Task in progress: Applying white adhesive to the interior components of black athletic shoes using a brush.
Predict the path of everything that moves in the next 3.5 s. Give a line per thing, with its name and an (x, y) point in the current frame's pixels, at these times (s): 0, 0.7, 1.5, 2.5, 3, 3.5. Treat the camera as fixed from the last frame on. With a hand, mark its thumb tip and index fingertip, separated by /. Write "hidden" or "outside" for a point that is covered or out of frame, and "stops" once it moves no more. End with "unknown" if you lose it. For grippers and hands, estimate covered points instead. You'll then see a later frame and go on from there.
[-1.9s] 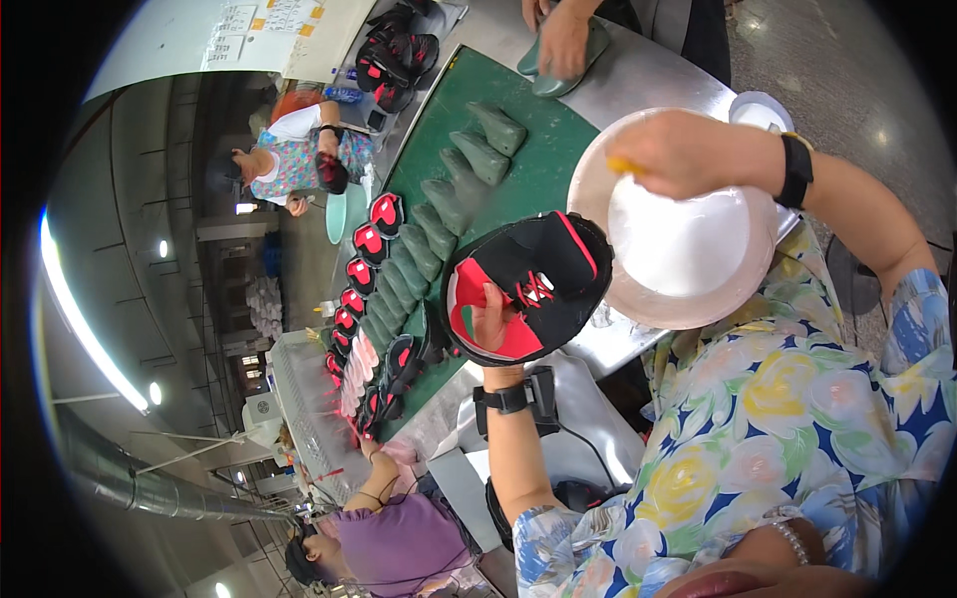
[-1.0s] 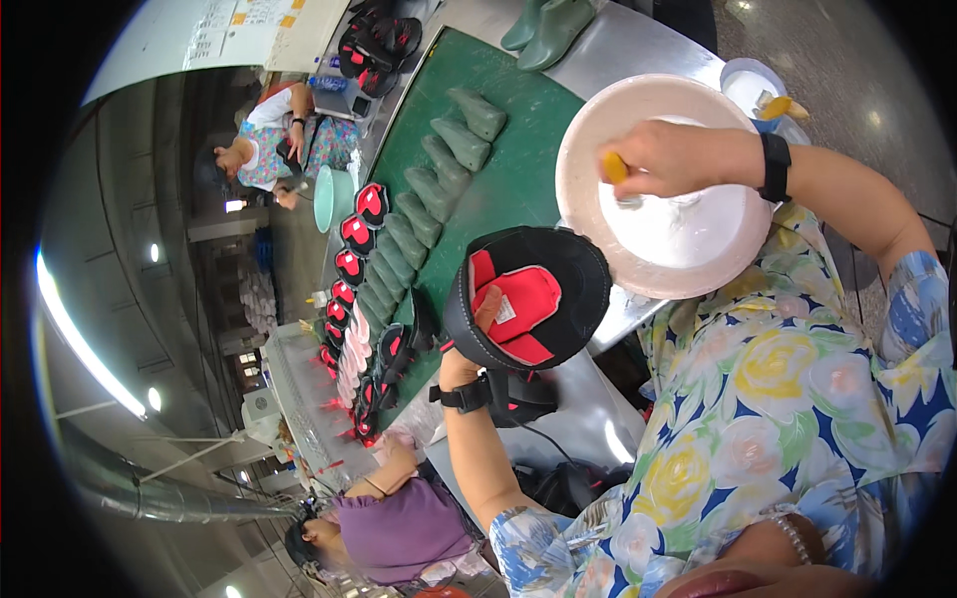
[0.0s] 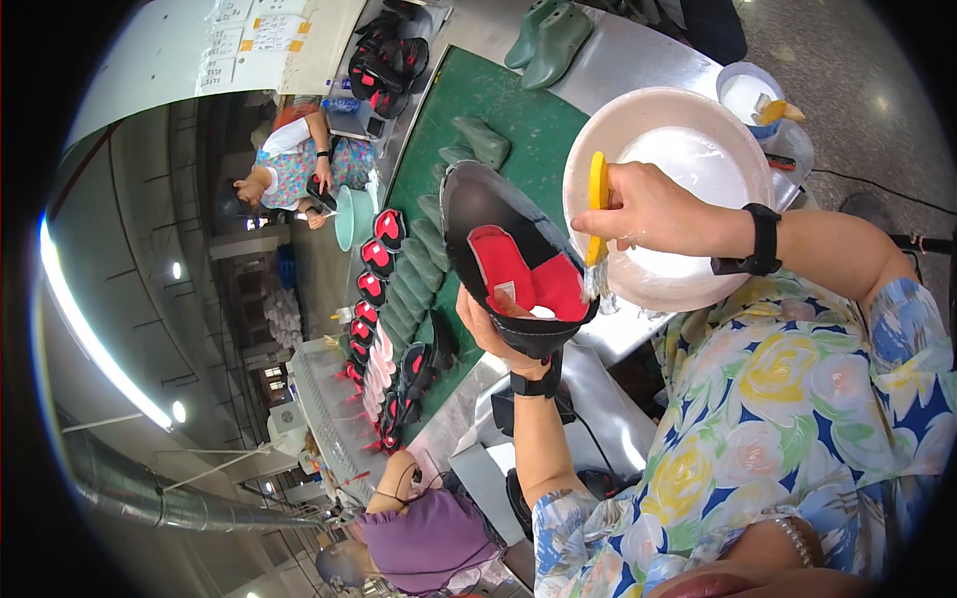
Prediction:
yellow-handled brush: (597, 221) (564, 269) (571, 191) (670, 170) (645, 210) (670, 191)
black shoe upper with red lining: (514, 266) (613, 329) (546, 293) (441, 342) stops
black shoe upper with red lining: hidden hidden hidden (554, 415) (537, 400) (584, 343)
left hand: (491, 289)/(464, 281) (594, 282)/(590, 266) (499, 293)/(509, 282) (457, 376)/(456, 374) (522, 420)/(508, 394) (559, 397)/(550, 382)
right hand: (582, 223)/(602, 221) (574, 291)/(567, 274) (576, 208)/(579, 186) (669, 167)/(669, 159) (644, 215)/(645, 201) (667, 202)/(670, 189)

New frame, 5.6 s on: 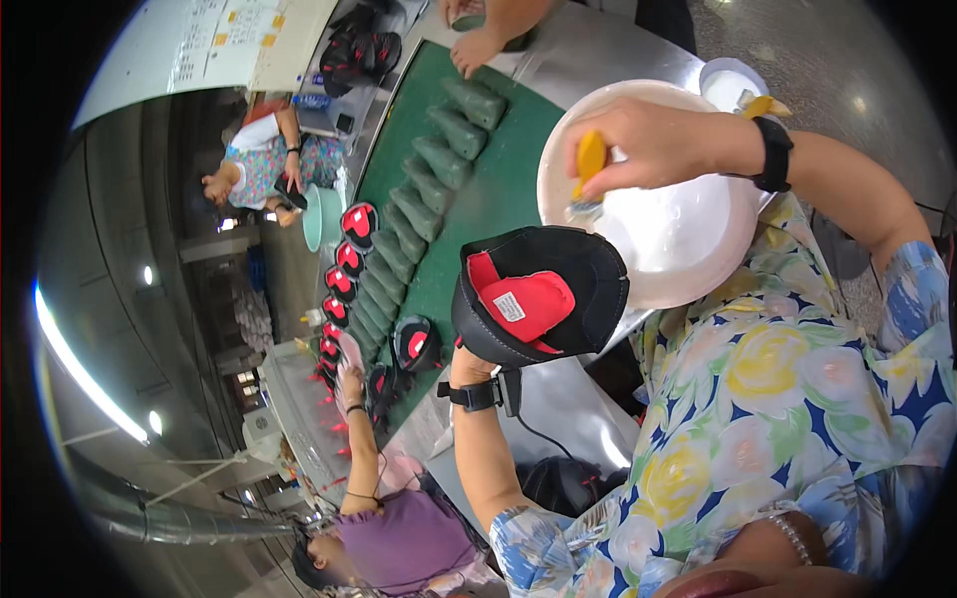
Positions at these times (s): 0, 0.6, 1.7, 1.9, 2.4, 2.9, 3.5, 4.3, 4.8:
yellow-handled brush: (588, 172) (590, 180) (554, 260) (548, 246) (551, 183) (539, 226) (567, 158) (643, 143) (644, 187)
black shoe upper with red lining: (540, 296) (513, 267) (577, 331) (580, 322) (570, 302) (567, 299) (473, 280) (414, 344) (414, 344)
left hand: (484, 296)/(481, 269) (494, 290)/(484, 266) (558, 296)/(544, 264) (558, 291)/(544, 261) (518, 293)/(516, 266) (507, 284)/(508, 257) (459, 311)/(454, 299) (431, 424)/(420, 426) (477, 469)/(467, 472)
right hand: (597, 192)/(592, 175) (577, 182)/(602, 173) (572, 284)/(560, 267) (557, 267)/(550, 256) (557, 214)/(557, 195) (560, 250)/(554, 231) (566, 168)/(573, 151) (632, 124)/(634, 118) (640, 174)/(635, 166)

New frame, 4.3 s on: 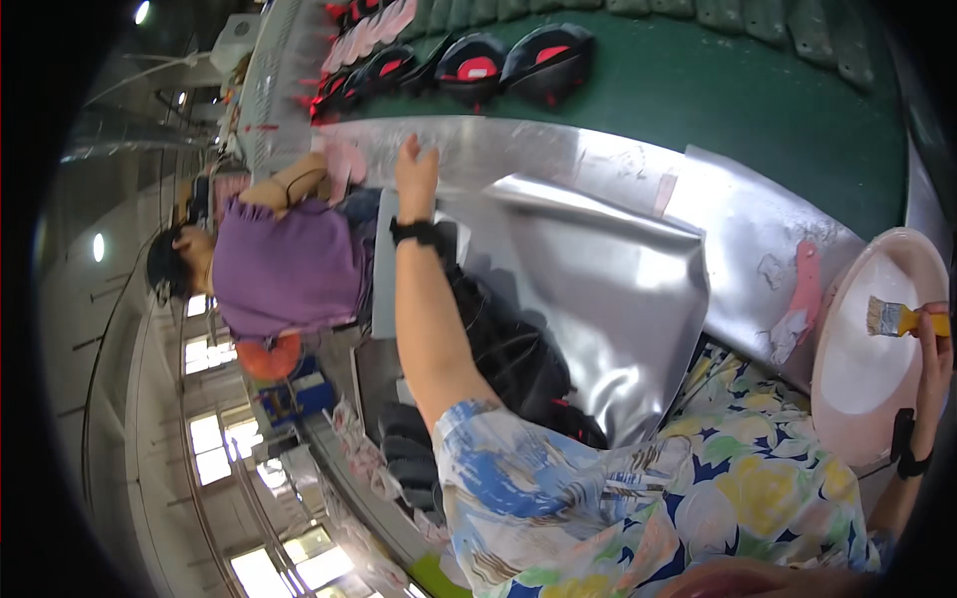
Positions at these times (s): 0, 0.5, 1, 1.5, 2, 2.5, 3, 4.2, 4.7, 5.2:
yellow-handled brush: (909, 320) (891, 346) (881, 371) (845, 291) (915, 325) (949, 338) (915, 329) (909, 340) (929, 371) (919, 350)
black shoe upper with red lining: hidden (452, 263) (602, 250) (613, 274) (665, 210) (799, 186) (800, 177) (779, 334) (773, 288) (766, 216)
black shoe upper with red lining: hidden hidden (649, 265) (645, 295) stops
black shoe upper with red lining: hidden hidden (533, 280) (585, 323) stops
left hand: (436, 155)/(420, 144) (451, 262)/(434, 251) (569, 241)/(563, 227) (574, 300)/(587, 269) (618, 176)/(630, 135) (764, 231)/(779, 183) (784, 193)/(808, 167) (808, 284)/(815, 263) (780, 208)/(791, 205) (757, 167)/(767, 175)
right hand: (924, 314)/(925, 309) (901, 343)/(905, 334) (895, 369)/(895, 359) (841, 302)/(847, 295) (908, 330)/(915, 329) (942, 341)/(945, 340) (924, 329)/(905, 320) (896, 357)/(905, 346) (914, 388)/(928, 379) (908, 352)/(920, 350)

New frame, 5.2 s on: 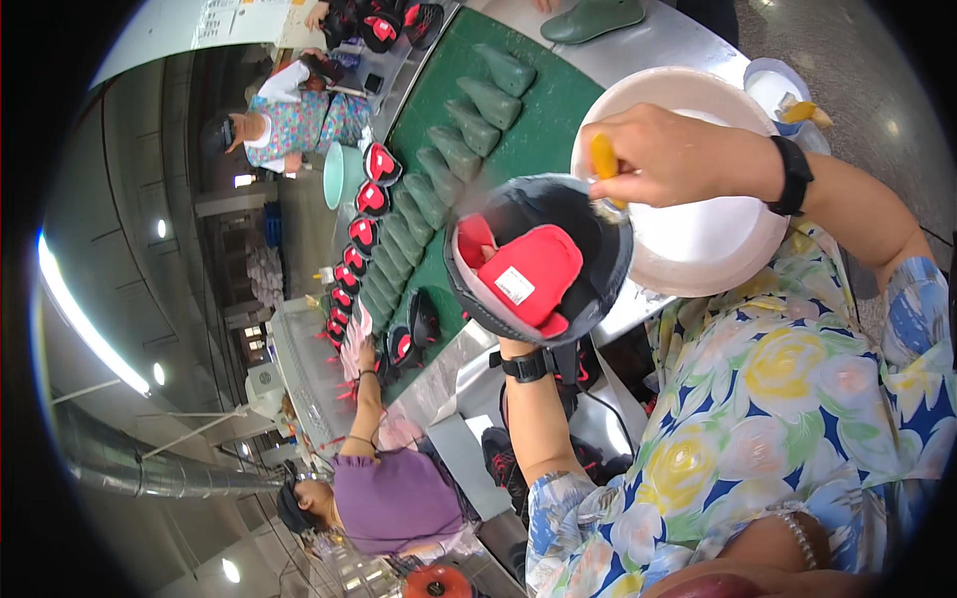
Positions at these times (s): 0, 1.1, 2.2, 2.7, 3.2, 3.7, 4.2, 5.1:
yellow-handled brush: (607, 175) (652, 168) (655, 236) (599, 144) (627, 131) (630, 176) (586, 228) (579, 186)
black shoe upper with red lining: (538, 260) (446, 295) (427, 318) stops
black shoe upper with red lining: (580, 363) (580, 363) (477, 382) (571, 260) (541, 226) (519, 220) (614, 310) (598, 287)
left hand: (490, 261)/(512, 247) (441, 310)/(436, 305) (479, 389)/(465, 371) (500, 275)/(512, 246) (507, 255)/(488, 239) (516, 248)/(459, 227) (560, 273)/(568, 244) (541, 281)/(542, 254)
right hand: (598, 197)/(611, 172) (657, 169)/(651, 155) (666, 246)/(664, 231) (605, 160)/(610, 139) (613, 134)/(640, 125) (620, 177)/(627, 172) (601, 251)/(594, 227) (596, 214)/(597, 189)

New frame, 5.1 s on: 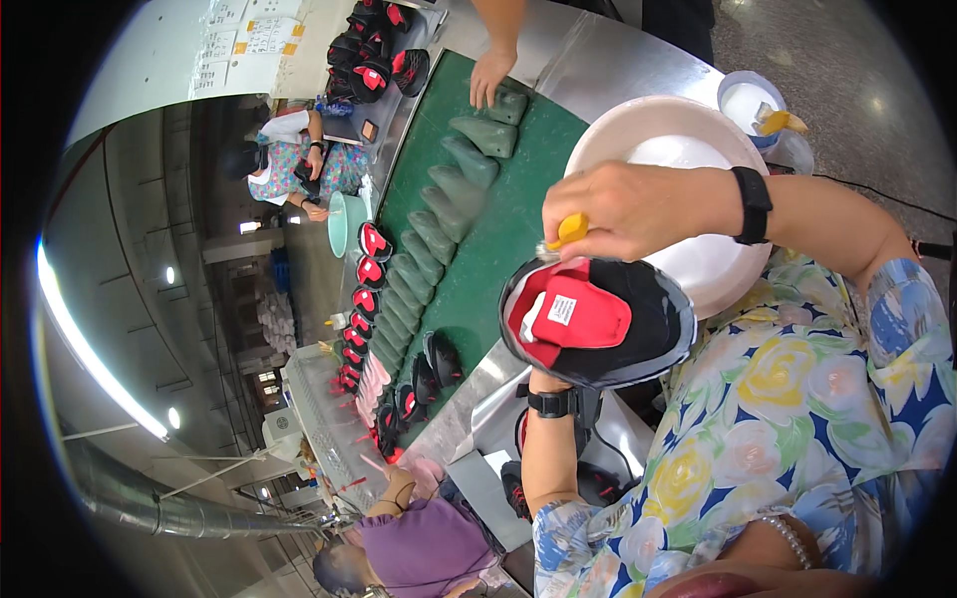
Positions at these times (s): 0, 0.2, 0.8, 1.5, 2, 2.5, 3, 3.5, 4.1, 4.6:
yellow-handled brush: (565, 235) (617, 224) (631, 203) (688, 156) (643, 209) (651, 272) (601, 181) (593, 177) (597, 233) (590, 249)
black shoe upper with red lining: (598, 318) (586, 311) (481, 308) (440, 342) stops
black shoe upper with red lining: (526, 432) (526, 432) (526, 432) (526, 432) (508, 421) (596, 404) (544, 334) (527, 277) (529, 282) (595, 336)
left hand: (544, 318)/(543, 292) (536, 317)/(531, 290) (483, 333)/(473, 321) (479, 414)/(476, 397) (514, 441)/(492, 442) (609, 421)/(602, 401) (511, 340)/(505, 314) (512, 301)/(502, 281) (488, 309)/(490, 280) (574, 296)/(584, 269)
right hand: (583, 258)/(582, 235) (614, 248)/(609, 230) (636, 208)/(638, 193) (685, 153)/(684, 145) (644, 216)/(650, 205) (663, 280)/(657, 267) (610, 202)/(608, 182) (583, 193)/(604, 171) (606, 243)/(582, 232) (597, 277)/(588, 260)

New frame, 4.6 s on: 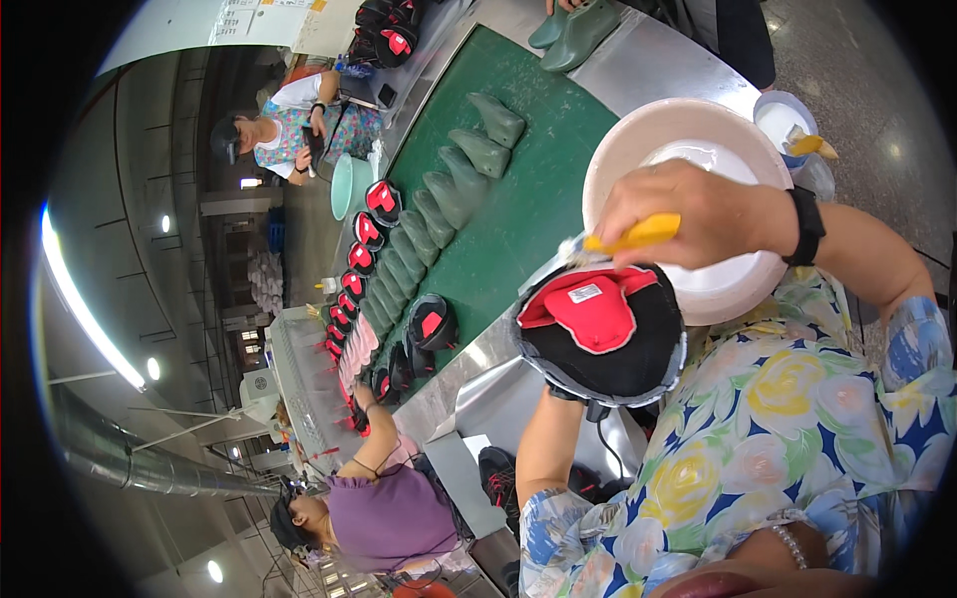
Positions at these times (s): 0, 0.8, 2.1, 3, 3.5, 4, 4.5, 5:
yellow-handled brush: (621, 238) (634, 201) (683, 197) (692, 223) (683, 209) (669, 221) (618, 157) (632, 187)
black shoe upper with red lining: (601, 332) (584, 320) (461, 297) (440, 315) stops
black shoe upper with red lining: (499, 477) (499, 477) (499, 477) (499, 474) (556, 399) (507, 375) (571, 276) (540, 260)
left hand: (583, 287)/(596, 261) (557, 300)/(556, 273) (469, 313)/(454, 306) (526, 480)/(503, 490) (579, 415)/(572, 382) (492, 389)/(493, 364) (516, 281)/(519, 259) (519, 279)/(507, 263)
right hand: (623, 269)/(618, 249) (629, 229)/(630, 208) (684, 195)/(682, 180) (694, 221)/(692, 208) (677, 213)/(681, 201) (680, 242)/(676, 228) (616, 180)/(617, 159) (619, 187)/(637, 174)

